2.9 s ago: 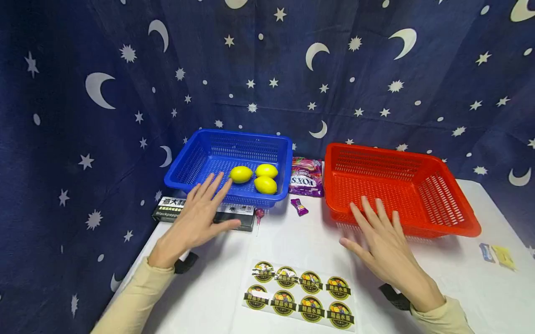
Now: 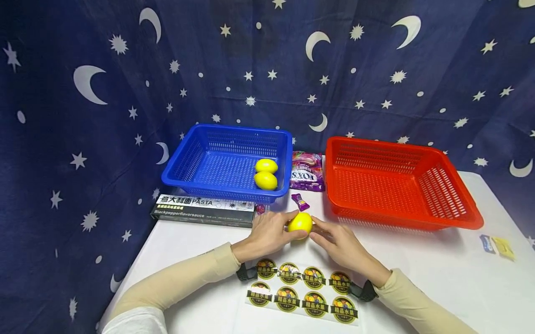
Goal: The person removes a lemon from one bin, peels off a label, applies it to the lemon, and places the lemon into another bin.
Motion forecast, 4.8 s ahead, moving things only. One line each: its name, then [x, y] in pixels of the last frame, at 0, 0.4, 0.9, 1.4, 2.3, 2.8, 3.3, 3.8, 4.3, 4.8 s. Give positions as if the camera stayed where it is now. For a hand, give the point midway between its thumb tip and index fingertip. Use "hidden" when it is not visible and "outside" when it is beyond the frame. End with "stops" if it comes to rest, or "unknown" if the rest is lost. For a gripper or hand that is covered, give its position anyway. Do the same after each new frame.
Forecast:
yellow lemon: [300, 225] [304, 228] [305, 228] [305, 228] [309, 230] [308, 230] [308, 231] [309, 231] [311, 233] [361, 195]
round black and gold sticker: [289, 273] [289, 273] [289, 273] [289, 275] [307, 221] [309, 226] [309, 224] [311, 225] [312, 229] [365, 193]
left hand: [306, 223] [305, 228] [296, 229] [290, 273] [307, 218] [310, 221] [309, 222] [308, 224] [308, 224] [332, 203]
right hand: [313, 227] [313, 227] [319, 230] [326, 283] [313, 229] [308, 230] [316, 225] [317, 229] [308, 234] [357, 197]

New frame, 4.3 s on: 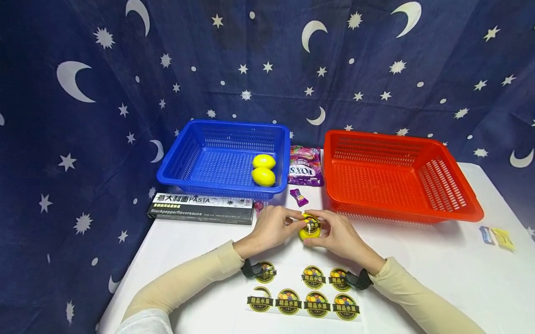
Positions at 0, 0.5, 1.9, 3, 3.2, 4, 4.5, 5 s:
yellow lemon: [310, 229] [360, 191] [343, 180] stops
yellow lemon: [264, 161] [264, 161] [264, 161] [266, 163] [265, 165] [271, 174] [296, 225] [297, 227]
round black and gold sticker: [311, 225] [364, 189] [343, 175] stops
left hand: [307, 220] [331, 198] [328, 184] [270, 162] [269, 164] [275, 174] [298, 221] [298, 229]
right hand: [307, 230] [356, 192] [346, 163] [279, 188] [278, 188] [297, 197] [305, 227] [305, 225]

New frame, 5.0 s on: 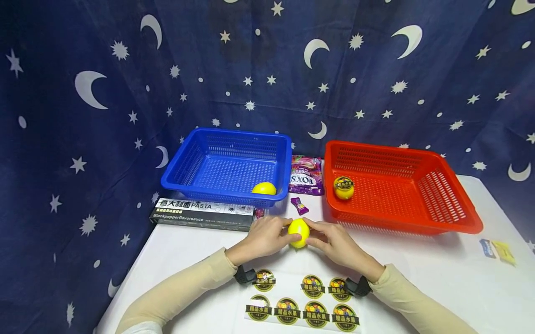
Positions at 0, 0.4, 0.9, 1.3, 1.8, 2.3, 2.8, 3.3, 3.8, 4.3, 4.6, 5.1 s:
yellow lemon: [298, 233] [299, 233] [296, 230] [296, 230] [296, 230] [295, 233] [295, 233] [293, 233] [295, 232] [311, 236] [370, 203] [371, 189]
round black and gold sticker: [313, 286] [313, 286] [313, 286] [314, 287] [306, 247] [301, 226] [300, 228] [296, 226] [296, 226] [312, 233] [373, 198] [371, 184]
left hand: [300, 236] [299, 234] [302, 272] [311, 289] [308, 245] [303, 221] [301, 222] [295, 224] [295, 224] [305, 220] [326, 208] [337, 200]
right hand: [306, 231] [307, 230] [329, 274] [330, 281] [324, 262] [302, 231] [302, 228] [300, 229] [296, 229] [309, 238] [366, 205] [371, 190]

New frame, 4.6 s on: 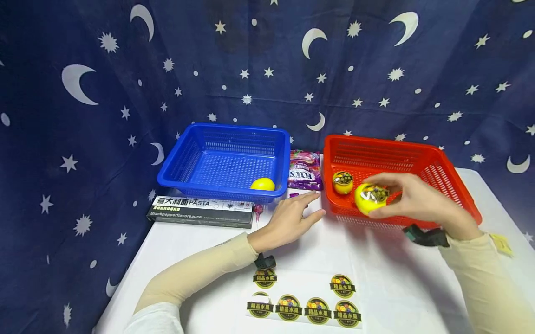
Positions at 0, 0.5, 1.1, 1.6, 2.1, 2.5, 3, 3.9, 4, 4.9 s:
yellow lemon: [370, 199] [370, 184] [367, 189] [370, 188] stops
yellow lemon: [262, 186] [262, 186] [262, 186] [262, 186] [265, 185] [266, 186] [266, 187] [276, 172] [283, 184] [303, 236]
round black and gold sticker: [374, 194] [370, 180] [369, 185] [373, 184] [379, 183] stops
left hand: [325, 204] [337, 196] [336, 194] [282, 168] [268, 184] [270, 183] [269, 188] [283, 174] [289, 185] [309, 234]
right hand: [366, 201] [370, 185] [367, 182] [332, 176] [281, 194] [281, 198] [281, 198] [292, 205] [300, 208] [308, 236]

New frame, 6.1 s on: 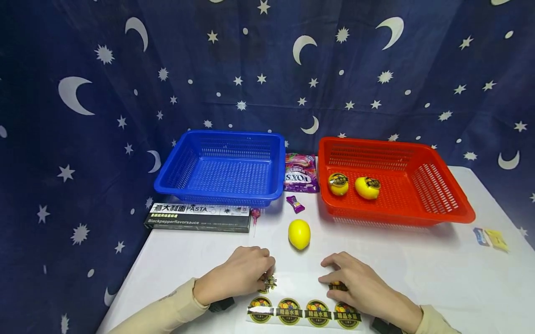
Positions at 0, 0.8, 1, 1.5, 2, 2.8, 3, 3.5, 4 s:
yellow lemon: [299, 235] [299, 235] [299, 235] [299, 235] [299, 235] [300, 237] [301, 237] [306, 239] [395, 181]
round black and gold sticker: [267, 282] [267, 278] [276, 259] [300, 228] [302, 232] [301, 231] [301, 231] [306, 235] [399, 177]
left hand: [266, 284] [274, 275] [283, 256] [302, 223] [305, 228] [300, 229] [301, 230] [305, 222] [331, 194]
right hand: [325, 291] [326, 290] [326, 290] [326, 288] [317, 239] [309, 231] [307, 233] [303, 240] [393, 183]

